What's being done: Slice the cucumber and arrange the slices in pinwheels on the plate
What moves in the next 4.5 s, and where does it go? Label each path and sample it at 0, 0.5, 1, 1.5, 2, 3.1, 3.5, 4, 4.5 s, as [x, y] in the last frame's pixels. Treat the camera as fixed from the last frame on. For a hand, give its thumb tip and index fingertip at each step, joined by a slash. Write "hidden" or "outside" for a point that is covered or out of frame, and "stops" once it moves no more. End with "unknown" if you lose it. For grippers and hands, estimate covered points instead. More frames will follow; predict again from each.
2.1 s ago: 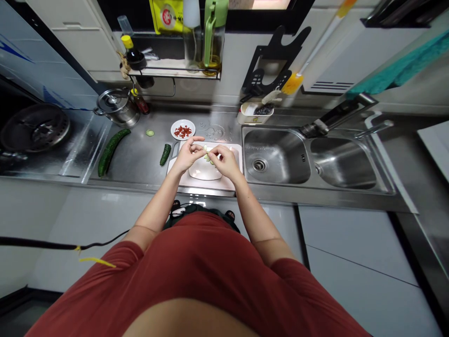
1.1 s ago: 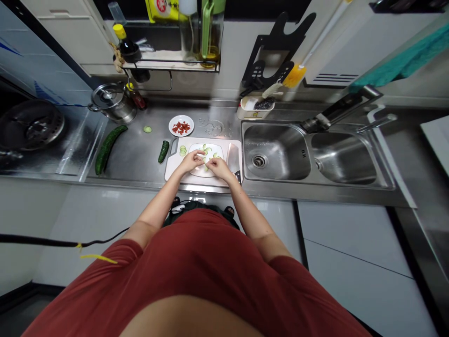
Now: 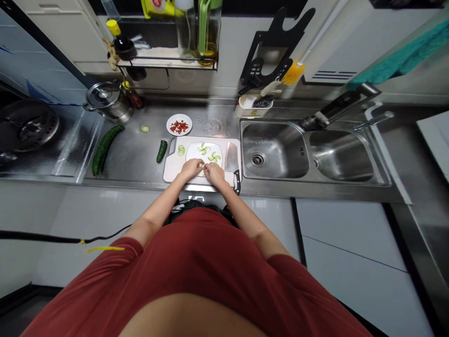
left hand: [202, 168]/[204, 165] [201, 168]/[203, 165] [202, 168]/[203, 164] [201, 168]/[203, 164] [201, 167]/[203, 166] [202, 167]/[202, 166] [192, 159]/[194, 158] [180, 154]/[178, 151] [180, 154]/[179, 151]
right hand: [205, 169]/[204, 169] [205, 170]/[204, 169] [205, 171]/[204, 171] [205, 172]/[204, 171] [205, 173]/[204, 171] [211, 172]/[207, 170] [214, 171]/[210, 168] stops

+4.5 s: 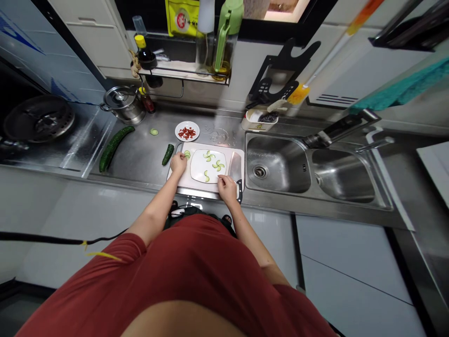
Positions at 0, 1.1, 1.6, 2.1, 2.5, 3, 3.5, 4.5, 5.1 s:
thin cucumber slice: [186, 155] [211, 155] [210, 154] [211, 155] [211, 156] [211, 156] [211, 157] [207, 173] [206, 174]
left hand: [186, 158]/[185, 156] [211, 154]/[207, 147] [211, 151]/[207, 145] [210, 152]/[213, 149] [211, 158]/[211, 145] [213, 159]/[208, 143] [212, 159]/[209, 148] [204, 176]/[205, 175] [204, 175]/[204, 174]
right hand: [221, 179]/[217, 177] [217, 152]/[216, 152] [214, 152]/[214, 155] [214, 154]/[214, 158] [214, 157]/[214, 160] [214, 157]/[215, 161] [213, 158]/[214, 161] [210, 173]/[209, 173] [210, 173]/[208, 174]

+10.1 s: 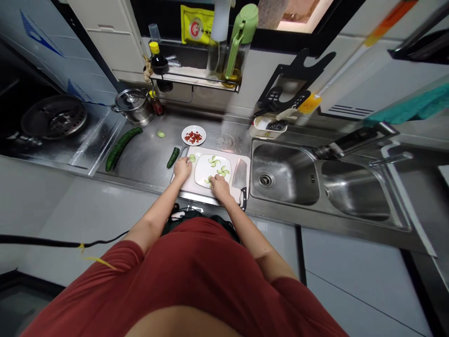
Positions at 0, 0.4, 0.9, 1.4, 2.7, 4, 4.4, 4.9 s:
thin cucumber slice: [192, 159] [193, 158] [192, 158] [193, 158] [209, 154] stops
left hand: [189, 162]/[189, 159] [192, 159]/[189, 157] [191, 160]/[189, 158] [192, 160]/[191, 158] [208, 154]/[206, 151] [209, 154]/[205, 141] [208, 154]/[205, 138] [208, 155]/[206, 137]
right hand: [213, 183]/[210, 181] [213, 183]/[210, 181] [213, 183]/[211, 182] [213, 183]/[211, 182] [213, 152]/[211, 152] [210, 156]/[209, 157] stops

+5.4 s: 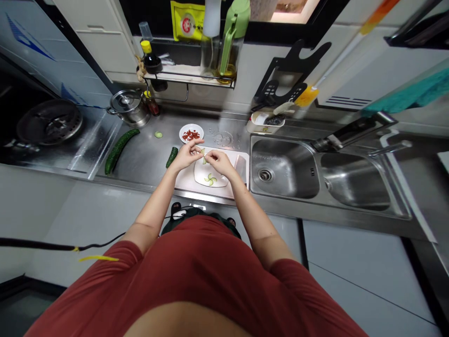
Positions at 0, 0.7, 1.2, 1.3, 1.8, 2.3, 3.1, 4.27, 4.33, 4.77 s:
thin cucumber slice: [203, 154] [203, 163] [203, 162] [204, 163] [203, 163] stops
left hand: [204, 156]/[204, 142] [201, 165]/[204, 156] [200, 164]/[204, 159] [200, 164]/[204, 159] [200, 164]/[202, 163] [200, 164]/[201, 163] [200, 164]/[201, 163] [190, 158]/[189, 154] stops
right hand: [205, 157]/[206, 161] [205, 167]/[204, 169] [205, 166]/[204, 168] [205, 166]/[204, 167] [204, 167]/[203, 166] [203, 168]/[202, 167] [204, 168]/[203, 168] [223, 178]/[222, 177] [222, 178]/[221, 177] [215, 174]/[212, 175]

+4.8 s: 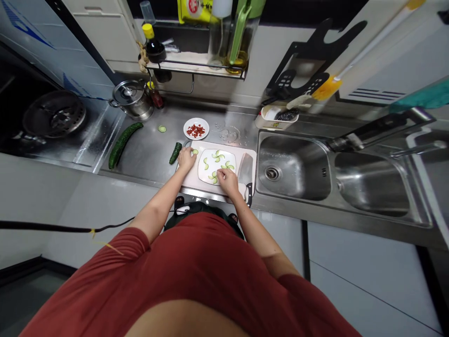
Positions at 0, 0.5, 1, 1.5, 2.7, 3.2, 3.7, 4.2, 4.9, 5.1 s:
thin cucumber slice: [195, 152] [198, 153] [209, 163] [212, 160] [211, 162] [212, 163] [211, 161] [207, 160] stops
left hand: [195, 155]/[194, 151] [197, 154]/[198, 150] [209, 163]/[207, 157] [206, 156]/[207, 159] [209, 164]/[210, 155] [212, 164]/[209, 152] [212, 164]/[209, 152] [207, 164]/[206, 154] [204, 165]/[205, 162] [205, 165]/[206, 163]
right hand: [220, 172]/[217, 173] [218, 164]/[216, 162] [212, 161]/[211, 161] [214, 157]/[214, 160] [213, 162]/[214, 164] [211, 161]/[214, 164] [211, 161]/[213, 164] [212, 161]/[210, 162] stops

